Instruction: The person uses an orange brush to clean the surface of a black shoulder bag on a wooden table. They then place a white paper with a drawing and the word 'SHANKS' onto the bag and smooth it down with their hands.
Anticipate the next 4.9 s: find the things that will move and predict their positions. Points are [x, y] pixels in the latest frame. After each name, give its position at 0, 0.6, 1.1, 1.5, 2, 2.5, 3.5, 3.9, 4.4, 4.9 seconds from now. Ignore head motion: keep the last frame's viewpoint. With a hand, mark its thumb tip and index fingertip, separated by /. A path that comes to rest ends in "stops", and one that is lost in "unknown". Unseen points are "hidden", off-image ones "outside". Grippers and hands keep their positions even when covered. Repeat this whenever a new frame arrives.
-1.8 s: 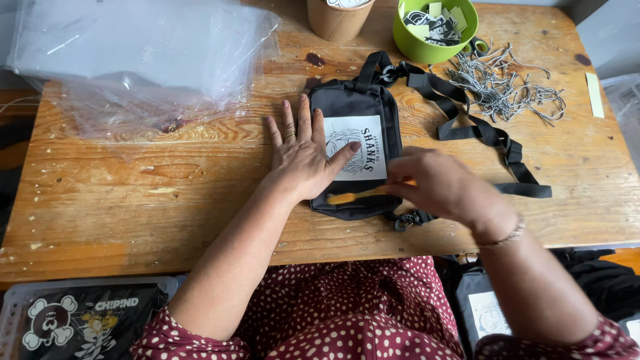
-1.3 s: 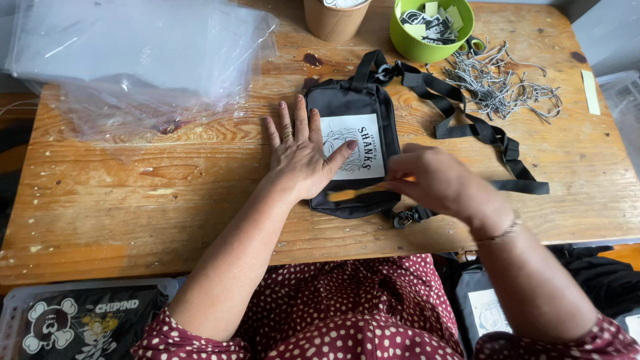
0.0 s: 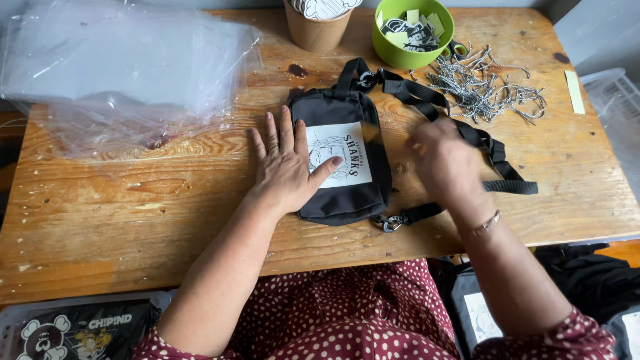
orange toothbrush: [402, 143] [462, 127] [444, 141] [458, 113] [438, 116] stops
black shoulder bag with white SHANKS print: [337, 154] [319, 159] [317, 160] [317, 161] [316, 161] [309, 159] [301, 164] [294, 163] stops
left hand: [341, 159]/[299, 124] [379, 170]/[343, 171] [365, 174]/[354, 173] [360, 168]/[350, 168] [361, 158]/[354, 163] [357, 168]/[343, 151] [357, 115]/[339, 94] [354, 115]/[335, 88] [321, 91]/[312, 77] [341, 74]/[331, 57]
right hand: [408, 153]/[411, 148] [476, 147]/[469, 133] [444, 160]/[449, 151] [450, 131]/[458, 126] [421, 124]/[438, 110] [429, 182]/[430, 161] [519, 121]/[519, 110] [436, 176]/[449, 173] [379, 139]/[395, 98] [403, 153]/[411, 139]

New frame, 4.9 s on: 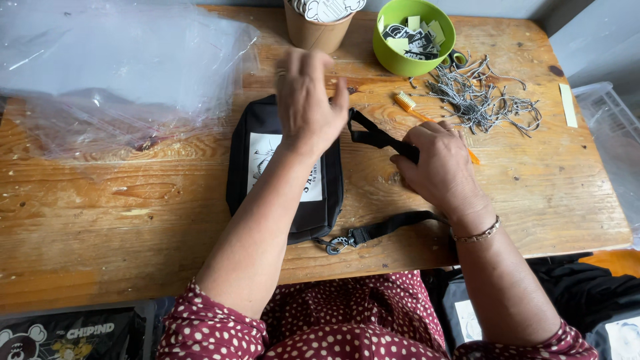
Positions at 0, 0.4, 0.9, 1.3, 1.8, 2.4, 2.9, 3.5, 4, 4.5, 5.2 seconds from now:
left hand: [339, 80]/[330, 62] [372, 166]/[391, 127] [363, 139]/[365, 135] [376, 166]/[402, 135] [387, 116]/[398, 119] [388, 111]/[394, 125] [329, 82]/[339, 94] [322, 69]/[330, 84] [390, 115]/[391, 101] [356, 150]/[346, 94] [347, 115]/[334, 103]
right hand: [399, 161]/[408, 147] [399, 159]/[407, 147] [486, 155]/[475, 148] [445, 168]/[448, 150] [414, 186]/[426, 181] [410, 179]/[457, 129] [438, 186]/[423, 183] [475, 196]/[467, 212] [409, 199]/[406, 194] outside/[631, 191] outside

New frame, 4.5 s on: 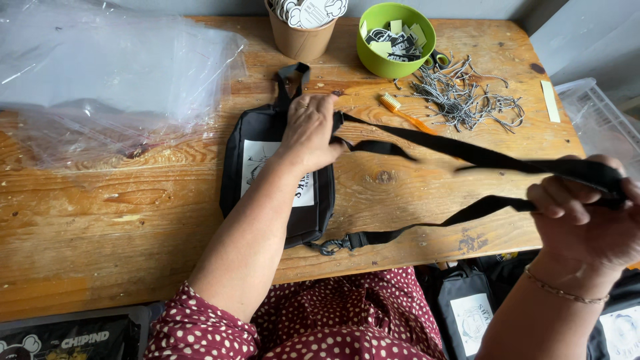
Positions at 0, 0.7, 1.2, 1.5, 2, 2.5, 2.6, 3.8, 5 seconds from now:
black shoulder bag with white SHANKS print: [278, 174] [270, 170] [270, 172] [276, 173] [283, 175] [283, 176] [283, 176] [286, 178] [310, 164]
left hand: [346, 151]/[334, 97] [335, 116]/[322, 106] [355, 150]/[366, 97] [373, 162]/[370, 149] [401, 207]/[389, 167] [382, 185]/[376, 178] [384, 185]/[375, 177] [339, 181]/[325, 171] [352, 172]/[336, 176]
right hand: [623, 186]/[603, 177] [638, 190]/[637, 171] outside/[626, 201] unknown

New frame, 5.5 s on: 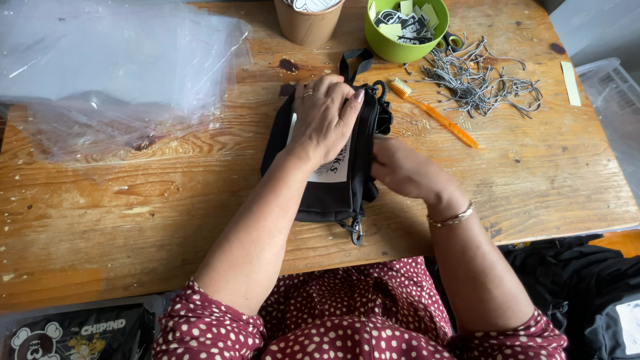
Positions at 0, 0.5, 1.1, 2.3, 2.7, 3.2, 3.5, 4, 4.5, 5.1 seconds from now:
black shoulder bag with white SHANKS print: [319, 150] [319, 151] [319, 155] [325, 154] [324, 155] [324, 156] [324, 156] [325, 158] [334, 159] [333, 158]
left hand: [362, 93]/[351, 100] [365, 99]/[362, 87] [364, 101]/[364, 88] [371, 103]/[364, 84] [369, 103]/[361, 79] [374, 113]/[355, 87] [373, 117]/[355, 87] [370, 126]/[357, 88] [366, 129]/[346, 88] [365, 138]/[345, 101]
right hand: [369, 168]/[362, 163] [408, 113]/[362, 121] [372, 91]/[349, 111] [358, 162]/[356, 137] [359, 164]/[348, 144] [388, 109]/[381, 98] [383, 109]/[378, 96] [383, 120]/[377, 105] [400, 126]/[394, 128] [371, 213]/[378, 209]

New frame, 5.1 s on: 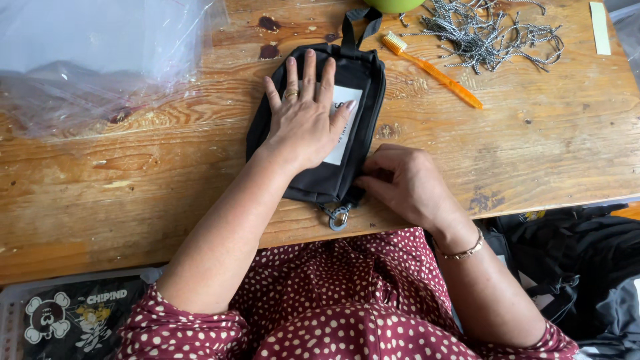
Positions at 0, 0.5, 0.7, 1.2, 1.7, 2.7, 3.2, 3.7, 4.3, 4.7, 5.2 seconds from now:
black shoulder bag with white SHANKS print: [316, 124] [299, 116] [299, 114] [300, 113] [300, 112] [298, 106] [299, 105] [299, 104] [299, 104] [298, 102] [303, 99]
left hand: [351, 100]/[330, 60] [334, 85]/[316, 53] [336, 86]/[317, 52] [337, 84]/[315, 49] [343, 90]/[313, 51] [343, 115]/[323, 81] [342, 116]/[322, 81] [342, 115]/[322, 80] [343, 108]/[328, 76] [340, 107]/[324, 73] [298, 88]/[302, 63]
right hand: [358, 183]/[365, 179] [342, 160]/[354, 166] [346, 153]/[344, 140] [345, 167]/[340, 160] [342, 177]/[346, 165] [348, 160]/[344, 156] [357, 137]/[359, 132] [361, 142]/[361, 127] [342, 126]/[347, 119] [342, 122]/[343, 127] [351, 120]/[355, 126]

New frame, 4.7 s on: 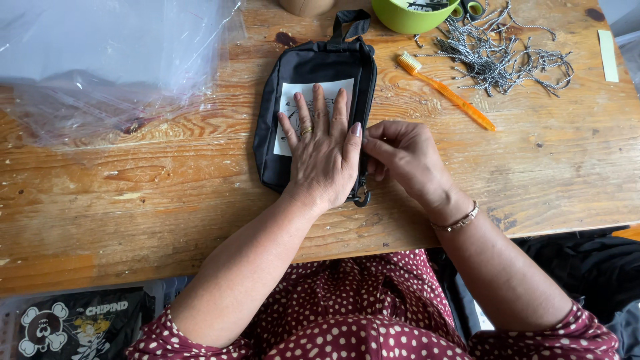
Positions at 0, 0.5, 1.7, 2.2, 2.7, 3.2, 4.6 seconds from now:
black shoulder bag with white SHANKS print: [315, 119] [319, 116] [368, 171] [368, 170] [368, 172] [369, 157] [349, 143]
left hand: [358, 126]/[341, 91] [317, 105]/[319, 81] [345, 125]/[330, 127] [349, 113]/[328, 130] [342, 128]/[322, 142] [311, 115]/[305, 107] [357, 132]/[346, 98]
right hand: [358, 139]/[358, 144] [366, 138]/[369, 143] [359, 105]/[367, 111] [350, 100]/[372, 112] [348, 109]/[374, 117] [356, 86]/[367, 90] [354, 132]/[363, 86]

